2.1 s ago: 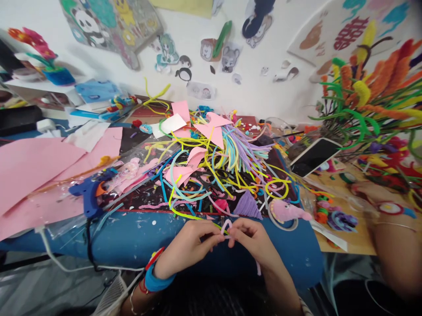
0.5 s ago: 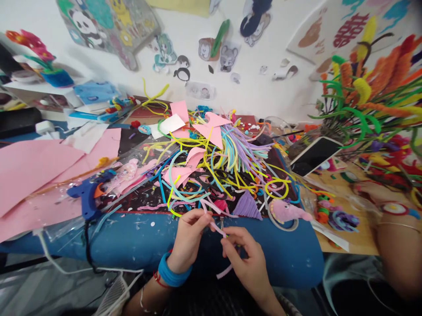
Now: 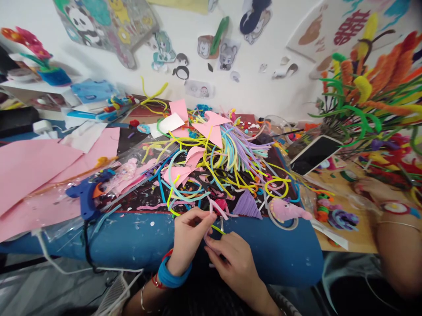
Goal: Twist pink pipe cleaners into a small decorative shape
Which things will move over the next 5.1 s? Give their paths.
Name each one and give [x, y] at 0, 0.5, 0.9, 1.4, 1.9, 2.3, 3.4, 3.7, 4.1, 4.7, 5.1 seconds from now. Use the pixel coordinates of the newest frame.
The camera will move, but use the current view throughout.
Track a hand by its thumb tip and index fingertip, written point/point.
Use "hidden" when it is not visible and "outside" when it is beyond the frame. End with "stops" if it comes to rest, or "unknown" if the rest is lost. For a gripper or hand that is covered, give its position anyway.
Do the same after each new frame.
pale pink pipe cleaner: [210, 230] [215, 233] [218, 240] [217, 258] [208, 291] [218, 292] [220, 301] [211, 298] [206, 290] [211, 287] [210, 298]
left hand: [215, 216]/[213, 222] [213, 217]/[216, 209] [211, 228]/[209, 229] [220, 255]/[217, 254] [216, 295]/[212, 294] [213, 291]/[213, 290] [210, 306]/[218, 313] [202, 296]/[207, 302] [189, 275]/[191, 275] [201, 302]/[207, 309] outside
right hand: [209, 247]/[206, 244] [221, 244]/[218, 245] [223, 249]/[217, 242] [227, 271]/[216, 263] [216, 302]/[207, 305] [223, 305]/[216, 305] [217, 296]/[211, 300] [214, 312]/[208, 291] [217, 311]/[211, 312] outside/[196, 309] [236, 309]/[223, 278]

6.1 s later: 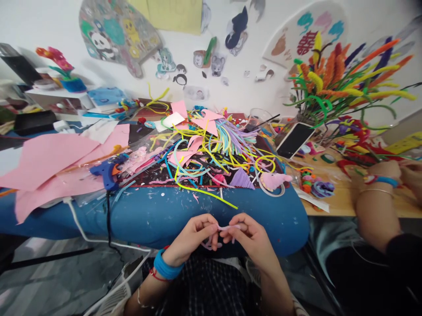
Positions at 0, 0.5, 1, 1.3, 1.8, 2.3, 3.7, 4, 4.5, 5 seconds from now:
pale pink pipe cleaner: [219, 230] [214, 241] [230, 253] [219, 252] [224, 243] [220, 243] [210, 222] [206, 247] [213, 240] [213, 247]
left hand: [219, 224]/[219, 231] [220, 225]/[220, 231] [227, 237]/[225, 242] [223, 232]/[222, 247] [229, 243]/[224, 250] [229, 235]/[228, 239] [208, 211]/[211, 217] [214, 215]/[218, 218] [213, 223]/[217, 225] [212, 227]/[214, 231]
right hand: [230, 227]/[231, 226] [234, 239]/[231, 232] [233, 222]/[233, 226] [232, 223]/[232, 227] [234, 226]/[235, 229] [234, 223]/[237, 223] [211, 223]/[208, 227] [208, 226]/[203, 228] [210, 240]/[211, 248] [210, 244]/[208, 250]

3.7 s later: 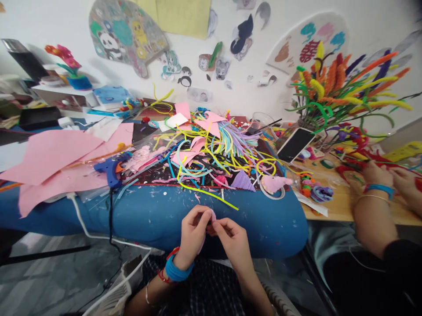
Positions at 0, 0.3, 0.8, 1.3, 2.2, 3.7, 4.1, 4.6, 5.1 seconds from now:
pale pink pipe cleaner: [212, 221] [208, 246] [215, 239] [215, 246] [216, 241] [227, 226] [226, 228] [219, 229] [222, 232]
left hand: [210, 210]/[213, 217] [217, 214]/[220, 217] [216, 222]/[220, 224] [214, 226]/[216, 231] [212, 225]/[211, 230] [228, 235]/[229, 240] [223, 238]/[223, 242] [223, 236]/[221, 236] [220, 234]/[221, 234]
right hand: [213, 222]/[210, 226] [210, 226]/[205, 227] [212, 239]/[212, 246] [212, 243]/[210, 249] [218, 238]/[215, 245] [227, 226]/[224, 227] [226, 230]/[224, 231] [221, 231]/[219, 232] [222, 236]/[218, 234]

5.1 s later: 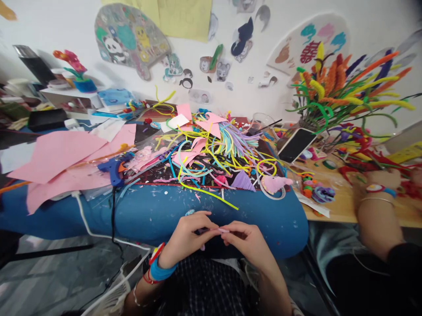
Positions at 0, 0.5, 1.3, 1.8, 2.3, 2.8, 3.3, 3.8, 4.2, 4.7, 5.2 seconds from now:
pale pink pipe cleaner: [221, 231] [215, 230] [218, 235] [219, 223] [216, 225] [212, 218] [213, 223] [216, 231] [223, 226] [223, 227] [224, 230]
left hand: [219, 232]/[220, 232] [214, 226]/[212, 231] [218, 229]/[218, 238] [216, 222]/[217, 230] [217, 225]/[217, 231] [215, 217]/[213, 226] [216, 224]/[211, 230] [219, 234]/[214, 239] [219, 235]/[222, 229] [218, 232]/[222, 234] [217, 237]/[220, 237]
right hand: [222, 234]/[217, 232] [219, 234]/[212, 227] [223, 229]/[220, 223] [219, 231]/[214, 227] [217, 234]/[216, 236] [219, 233]/[210, 233] [222, 235]/[219, 237] [225, 236]/[219, 238] [230, 230]/[228, 233] [229, 231]/[227, 234] [229, 235]/[230, 237]

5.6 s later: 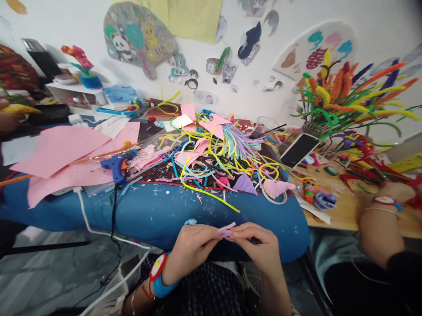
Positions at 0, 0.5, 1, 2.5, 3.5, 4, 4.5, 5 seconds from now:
pale pink pipe cleaner: [226, 231] [224, 230] [222, 237] [218, 218] [221, 206] [224, 183] [216, 180] [217, 177]
left hand: [218, 239]/[224, 239] [217, 238]/[220, 243] [224, 235]/[221, 243] [217, 226]/[214, 222] [218, 211]/[219, 218] [219, 179]/[220, 184] [215, 181]/[214, 183] [213, 180]/[211, 179]
right hand: [232, 237]/[233, 239] [230, 236]/[231, 238] [228, 241]/[228, 247] [220, 225]/[219, 225] [220, 210]/[217, 213] [220, 189]/[219, 192] [213, 186]/[212, 188] [217, 183]/[215, 184]

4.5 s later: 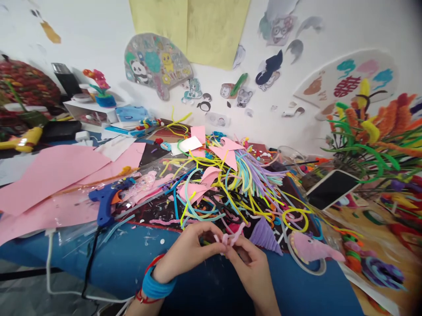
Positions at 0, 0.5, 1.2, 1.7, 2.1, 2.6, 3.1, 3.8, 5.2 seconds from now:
pale pink pipe cleaner: [229, 239] [230, 232] [234, 237] [237, 256] [232, 252] [239, 252] [242, 250] [242, 263] [252, 262]
left hand: [227, 243]/[225, 243] [225, 240]/[221, 236] [225, 237]/[225, 231] [231, 264]/[231, 249] [226, 255]/[225, 256] [237, 282]/[231, 268] [231, 266]/[229, 263] [237, 258]/[234, 256] [238, 272]/[237, 280]
right hand: [224, 247]/[222, 248] [229, 241]/[227, 241] [233, 242]/[231, 238] [237, 257]/[233, 256] [234, 257]/[230, 253] [240, 257]/[237, 251] [242, 260]/[238, 250] [241, 261]/[239, 254] [309, 218]/[285, 224]

